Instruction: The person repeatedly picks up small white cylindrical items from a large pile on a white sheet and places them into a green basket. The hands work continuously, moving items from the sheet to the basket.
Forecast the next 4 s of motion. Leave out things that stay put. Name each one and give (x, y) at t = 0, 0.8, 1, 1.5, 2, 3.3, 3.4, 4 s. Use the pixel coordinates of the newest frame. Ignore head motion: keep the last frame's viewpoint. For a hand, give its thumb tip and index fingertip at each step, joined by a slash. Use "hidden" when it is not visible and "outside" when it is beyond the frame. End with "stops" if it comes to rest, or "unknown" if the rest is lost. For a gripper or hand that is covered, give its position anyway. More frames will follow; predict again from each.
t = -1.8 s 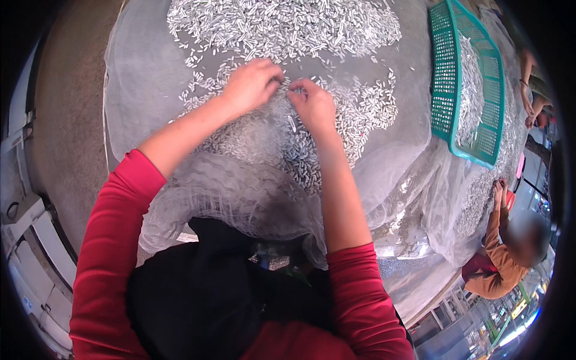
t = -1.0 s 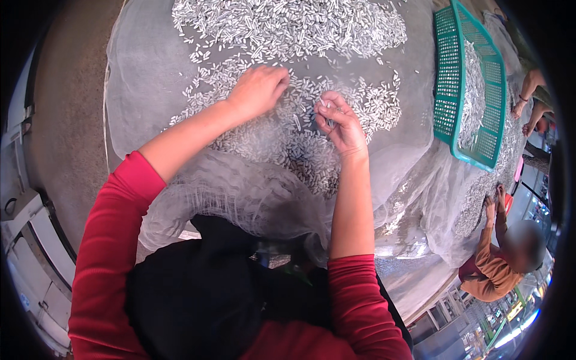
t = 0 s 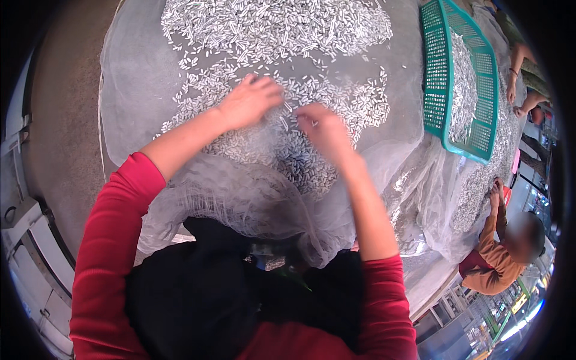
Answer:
handful of small white cylinders: hidden (297, 95) (307, 101) (293, 117) (314, 131) hidden hidden hidden
left hand: (262, 101)/(279, 95) (236, 94)/(245, 87) (252, 95)/(256, 89) (253, 92)/(251, 88) (308, 121)/(309, 110) (203, 74)/(218, 68) (199, 67)/(212, 59) (219, 28)/(211, 26)
right hand: (311, 119)/(307, 109) (295, 104)/(297, 100) (305, 104)/(303, 103) (289, 121)/(297, 118) (324, 104)/(315, 104) (349, 110)/(343, 93) (342, 116)/(334, 100) (274, 66)/(296, 38)

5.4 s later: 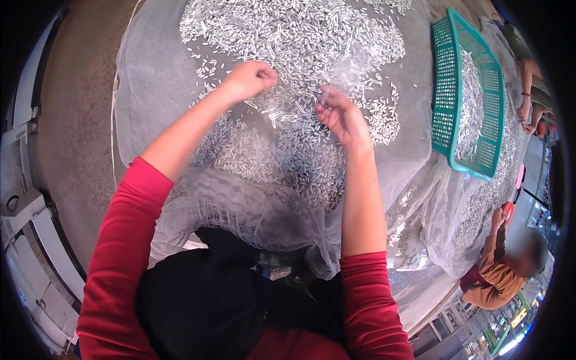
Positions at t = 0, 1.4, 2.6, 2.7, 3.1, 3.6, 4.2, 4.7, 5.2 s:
handful of small white cylinders: (325, 99) (294, 84) (279, 70) (274, 67) (274, 66) (275, 69) (272, 71) (276, 40) (281, 69)
handful of small white cylinders: (265, 76) (263, 67) (217, 75) (222, 67) (239, 69) (223, 66) (226, 64) (243, 46) (219, 69)
left hand: (272, 82)/(273, 79) (264, 71)/(263, 65) (227, 64)/(232, 64) (233, 70)/(234, 70) (241, 73)/(239, 70) (235, 68)/(237, 65) (231, 53)/(236, 50) (251, 41)/(245, 45) (231, 70)/(231, 73)
right hand: (326, 93)/(322, 88) (301, 68)/(293, 66) (272, 69)/(276, 68) (265, 71)/(272, 68) (266, 65)/(268, 67) (261, 74)/(267, 70) (267, 52)/(265, 58) (263, 35)/(270, 39) (276, 74)/(281, 70)

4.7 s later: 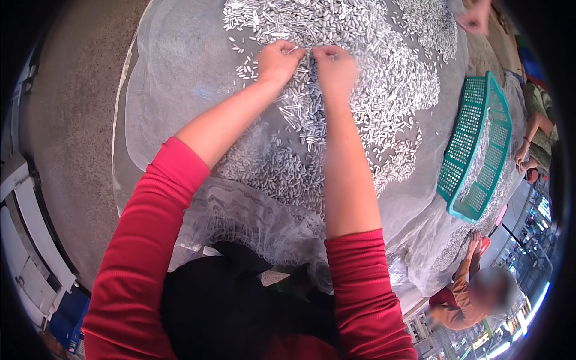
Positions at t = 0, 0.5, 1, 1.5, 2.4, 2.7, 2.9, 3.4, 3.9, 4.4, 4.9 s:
handful of small white cylinders: (330, 58) (325, 88) (335, 100) (344, 132) (306, 106) (320, 114) (346, 140) (351, 146) (370, 154) (341, 162) (410, 180)
handful of small white cylinders: (290, 50) (263, 72) (275, 92) (272, 92) (261, 104) (279, 102) (284, 107) (277, 123) (294, 128) (319, 144) hidden
left hand: (302, 49)/(291, 50) (277, 77)/(275, 80) (276, 100)/(276, 92) (274, 101)/(268, 93) (287, 91)/(279, 103) (287, 109)/(282, 106) (285, 116)/(283, 111) (288, 115)/(294, 117) (298, 134)/(293, 128) (321, 152)/(321, 144) (380, 193)/(391, 187)
right hand: (319, 49)/(323, 53) (320, 92)/(324, 88) (319, 96)/(326, 97) (339, 123)/(335, 119) (297, 108)/(306, 109) (309, 117)/(311, 113) (347, 130)/(341, 121) (350, 133)/(347, 128) (363, 141)/(360, 140) (362, 139)/(334, 139) (429, 173)/(425, 165)

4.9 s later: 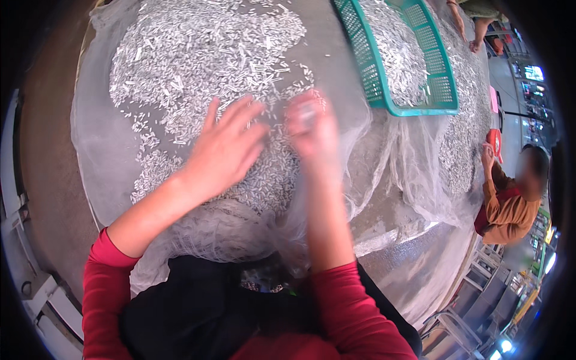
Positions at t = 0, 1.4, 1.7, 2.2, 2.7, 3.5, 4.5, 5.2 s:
handful of small white cylinders: hidden (255, 111) (277, 131) (271, 128) (265, 125) (266, 115) (235, 133) (236, 131)
handful of small white cylinders: hidden (205, 130) (217, 119) (216, 115) (236, 114) (215, 111) (194, 153) (171, 166)
left hand: (253, 144)/(260, 130) (207, 138)/(213, 129) (223, 126)/(223, 122) (222, 118)/(220, 118) (234, 119)/(236, 115) (221, 107)/(221, 108) (203, 159)/(198, 157) (174, 159)/(185, 152)
right hand: (320, 91)/(311, 87) (255, 113)/(255, 108) (271, 118)/(270, 119) (259, 121)/(263, 124) (257, 126)/(263, 125) (263, 106)/(265, 105) (232, 142)/(235, 134) (226, 136)/(231, 129)

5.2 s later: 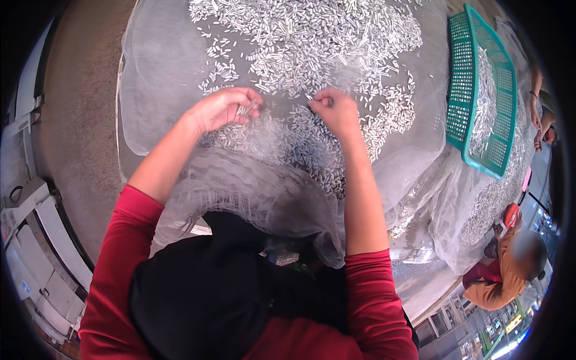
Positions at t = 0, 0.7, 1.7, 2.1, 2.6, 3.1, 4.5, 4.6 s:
handful of small white cylinders: (326, 102) (307, 73) (300, 72) (273, 57) (271, 60) (291, 89) hidden hidden
handful of small white cylinders: (243, 109) (261, 87) (267, 59) (231, 69) (241, 70) (232, 73) hidden hidden
left hand: (251, 103)/(265, 101) (261, 96)/(264, 91) (268, 62)/(267, 60) (242, 72)/(247, 68) (249, 72)/(245, 70) (245, 75)/(239, 77) (249, 65)/(258, 52) (248, 67)/(259, 52)
right hand: (314, 102)/(320, 97) (299, 72)/(307, 72) (289, 74)/(288, 73) (274, 63)/(271, 58) (272, 64)/(270, 58) (279, 74)/(278, 73) (401, 105)/(401, 95) (374, 106)/(375, 98)

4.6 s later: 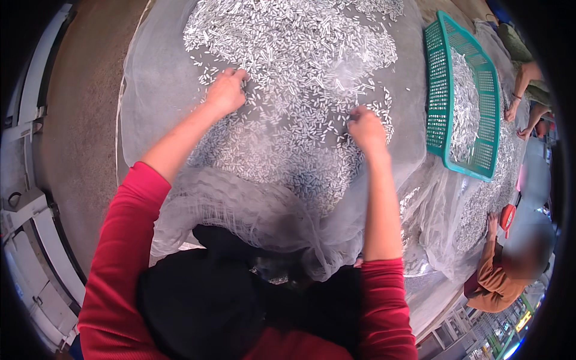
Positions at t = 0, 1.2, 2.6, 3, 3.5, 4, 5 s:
handful of small white cylinders: hidden hidden (325, 127) (339, 102) (373, 124) (371, 129) (356, 125)
handful of small white cylinders: hidden hidden (284, 93) (279, 98) (320, 116) (343, 73) (325, 109)
left hand: (235, 91)/(245, 77) (236, 88)/(246, 83) (285, 98)/(284, 93) (288, 90)/(293, 93) (319, 123)/(320, 117) (348, 83)/(345, 81) (330, 118)/(329, 115)
right hand: (354, 122)/(354, 114) (317, 102)/(311, 93) (319, 119)/(318, 117) (333, 96)/(337, 93) (371, 109)/(369, 109) (366, 121)/(365, 118) (347, 125)/(347, 119)

